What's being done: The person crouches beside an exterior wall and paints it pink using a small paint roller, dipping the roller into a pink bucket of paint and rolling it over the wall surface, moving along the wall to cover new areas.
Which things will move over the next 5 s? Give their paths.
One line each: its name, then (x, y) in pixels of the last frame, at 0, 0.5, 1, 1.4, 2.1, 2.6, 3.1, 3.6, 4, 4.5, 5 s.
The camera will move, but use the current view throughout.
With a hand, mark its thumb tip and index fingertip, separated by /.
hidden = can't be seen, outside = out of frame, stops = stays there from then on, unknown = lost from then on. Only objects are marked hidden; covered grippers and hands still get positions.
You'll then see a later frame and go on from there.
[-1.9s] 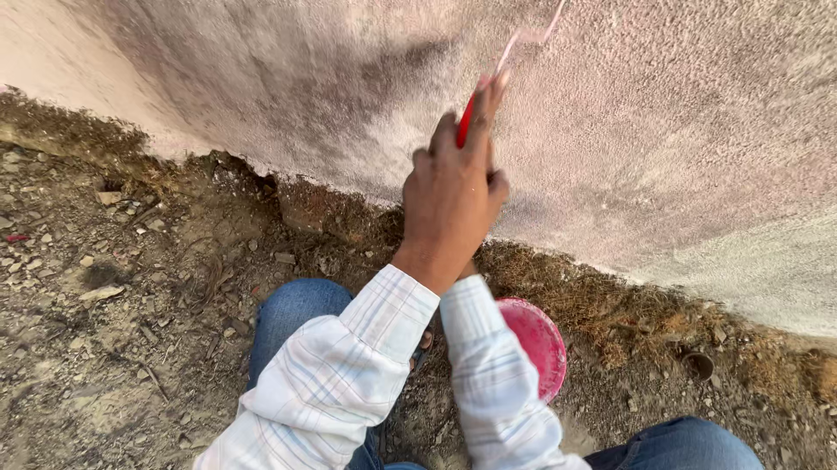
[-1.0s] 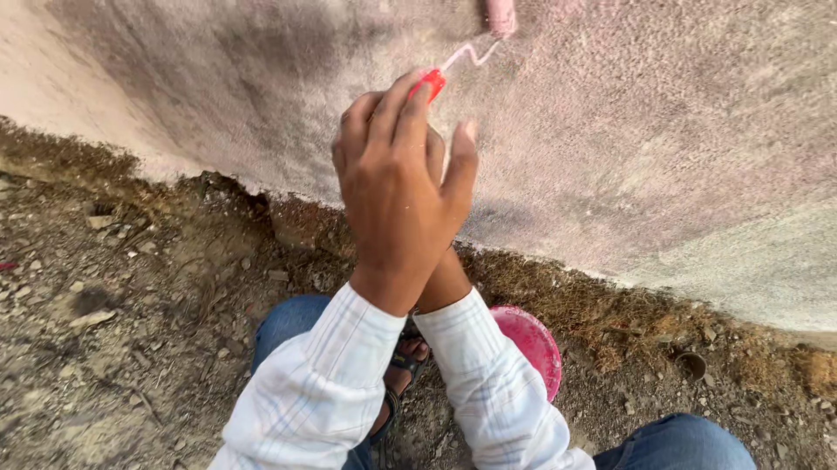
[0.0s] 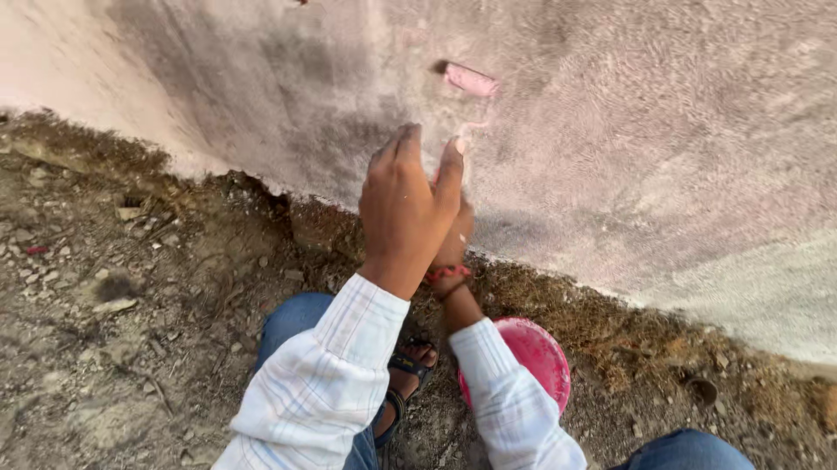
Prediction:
small paint roller with red handle: (466, 136) (476, 108) (473, 64) (472, 39) (549, 358) (535, 374) (522, 388) (521, 384) (538, 357) (452, 180) (421, 213)
left hand: (459, 147)/(417, 123) (486, 157)/(427, 121) (475, 139)/(414, 101) (451, 122)/(398, 94) (533, 232)/(511, 204) (591, 263)/(569, 237) (545, 243)/(523, 217) (514, 347)/(496, 328) (495, 353)/(478, 347) (425, 221)/(440, 246) (404, 246)/(421, 247)
right hand: (435, 180)/(430, 176) (457, 135)/(479, 134) (449, 87)/(471, 92) (442, 83)/(467, 86) (553, 359)/(583, 371) (510, 374)/(515, 375) (528, 398)/(538, 396) (520, 393)/(529, 387) (540, 360)/(551, 372) (451, 221)/(461, 202) (413, 233)/(414, 232)

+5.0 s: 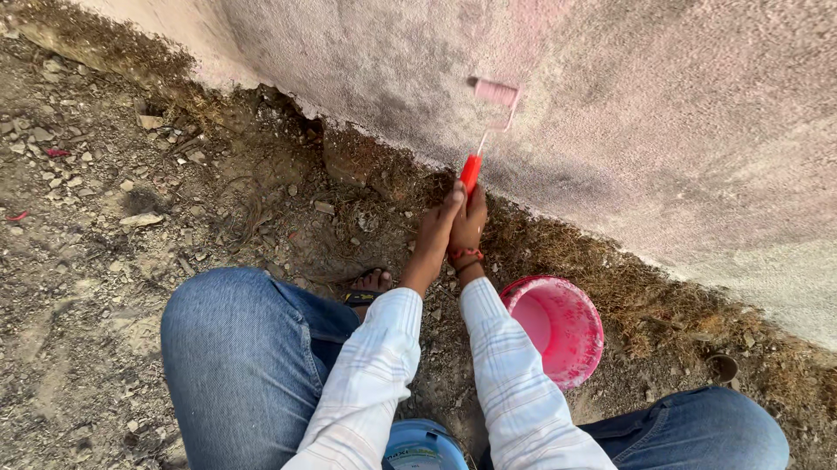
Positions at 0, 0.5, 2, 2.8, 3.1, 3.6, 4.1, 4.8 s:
small paint roller with red handle: (476, 155) (481, 86) (465, 19) (468, 44) (465, 121) (479, 88) (528, 26) (490, 135)
left hand: (457, 191)/(469, 193) (480, 153)/(454, 136) (472, 114)/(440, 85) (474, 129)/(429, 102) (478, 163)/(463, 149) (483, 134)/(469, 120) (532, 112)/(495, 81) (497, 188)/(473, 179)
right hand: (463, 177)/(462, 176) (462, 145)/(442, 152) (470, 118)/(440, 101) (468, 110)/(456, 94) (453, 151)/(457, 142) (456, 123)/(448, 119) (476, 88)/(458, 91) (470, 147)/(463, 155)

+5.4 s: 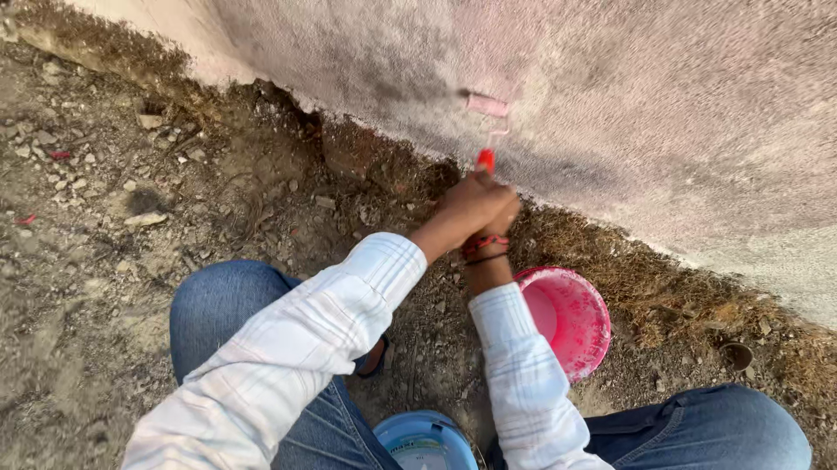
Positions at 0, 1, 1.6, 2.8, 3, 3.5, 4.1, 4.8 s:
small paint roller with red handle: (488, 151) (550, 152) (538, 160) (483, 165) (539, 149) (478, 121) (496, 145) (503, 156)
left hand: (518, 186)/(502, 190) (641, 317)/(574, 230) (631, 335)/(570, 237) (545, 277)/(521, 212) (594, 323)/(590, 242) (546, 279)/(526, 214) (545, 284)/(531, 232) (604, 377)/(585, 286)
right hand: (479, 165)/(485, 175) (561, 171)/(545, 174) (547, 173)/(535, 177) (496, 212)/(491, 218) (542, 177)/(539, 176) (493, 167)/(501, 134) (503, 169)/(500, 144) (513, 181)/(505, 149)

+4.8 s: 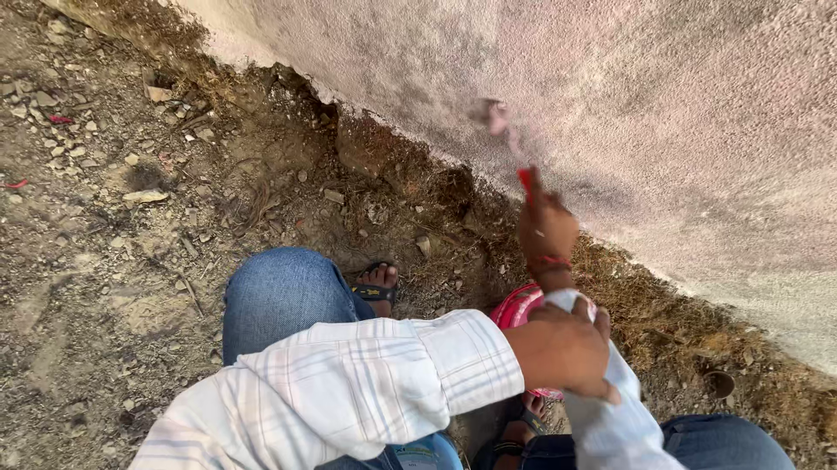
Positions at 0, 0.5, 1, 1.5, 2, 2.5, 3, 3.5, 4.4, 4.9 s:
small paint roller with red handle: (523, 170) (547, 189) (482, 138) (529, 112) (550, 135) (488, 86) (489, 58) (536, 110) (598, 199) (583, 104)
left hand: (609, 401)/(595, 308) (572, 364)/(554, 333) (551, 291)/(540, 263) (572, 297)/(565, 272) (567, 299)/(560, 278) (564, 272)/(558, 249) (579, 281)/(571, 254) (581, 279)/(576, 259) (550, 273)/(532, 258) (600, 192)/(570, 169)
right hand: (530, 196)/(527, 164) (551, 213)/(552, 183) (496, 165)/(495, 136) (529, 145)/(535, 114) (546, 157)/(559, 125) (499, 121)/(503, 83) (493, 93)/(504, 57) (531, 139)/(548, 101) (585, 216)/(603, 198) (567, 161)/(543, 150)

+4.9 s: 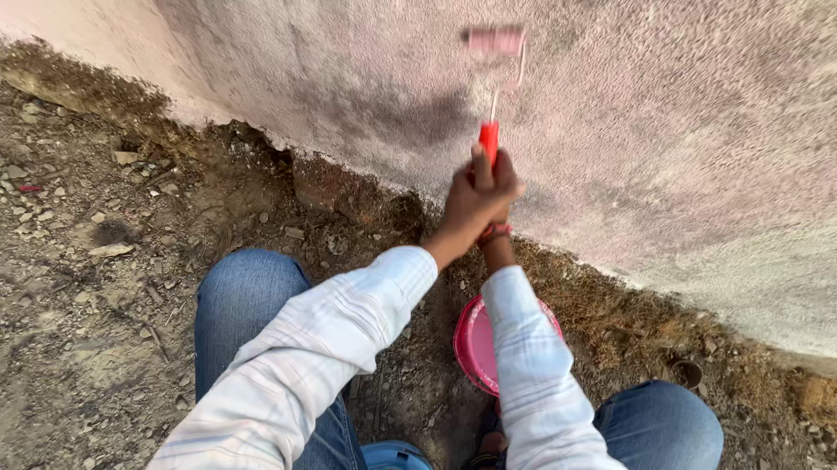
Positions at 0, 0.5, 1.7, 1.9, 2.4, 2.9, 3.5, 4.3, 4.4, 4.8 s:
small paint roller with red handle: (490, 123) (453, 166) (448, 206) (502, 229) (534, 350) (534, 349) (534, 348) (543, 375) (550, 368) (615, 264)
left hand: (513, 192)/(491, 178) (466, 200)/(434, 196) (464, 227)/(447, 241) (530, 256)/(522, 266) (503, 288)/(484, 298) (470, 307)/(455, 297) (467, 327)/(461, 329) (490, 298)/(465, 282) (491, 294)/(466, 279) (543, 273)/(525, 255)
right hand: (490, 173)/(469, 166) (444, 176)/(427, 180) (440, 201)/(418, 204) (479, 247)/(474, 257) (536, 350)/(555, 362) (502, 350)/(504, 348) (536, 352)/(552, 361) (548, 375)/(564, 388) (553, 369)/(561, 379) (621, 296)/(621, 282)

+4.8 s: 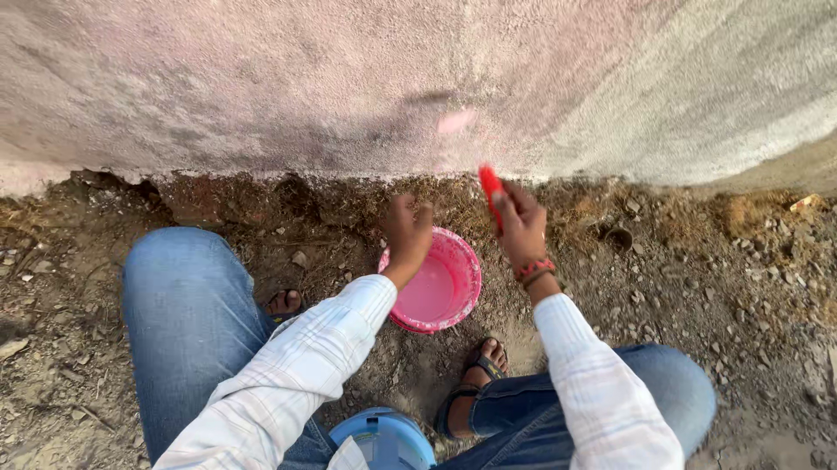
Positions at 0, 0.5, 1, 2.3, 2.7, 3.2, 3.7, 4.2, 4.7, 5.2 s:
small paint roller with red handle: (485, 167) (513, 17) (450, 153) (561, 40) (494, 142) (488, 166) (482, 163) (476, 164) (474, 177) (468, 170)
left hand: (428, 203)/(410, 192) (537, 96)/(502, 87) (470, 181)/(466, 191) (562, 150)/(516, 83) (525, 203)/(479, 160) (519, 208)/(501, 172) (518, 221)/(496, 185) (517, 221)/(494, 180) (511, 222)/(477, 183) (514, 219)/(476, 183)
right hand: (499, 195)/(499, 182) (509, 68)/(505, 56) (451, 163)/(446, 173) (539, 89)/(538, 87) (485, 162)/(484, 168) (485, 192)/(482, 183) (498, 211)/(494, 187) (483, 200)/(480, 184) (473, 197)/(471, 191) (474, 186)/(471, 180)

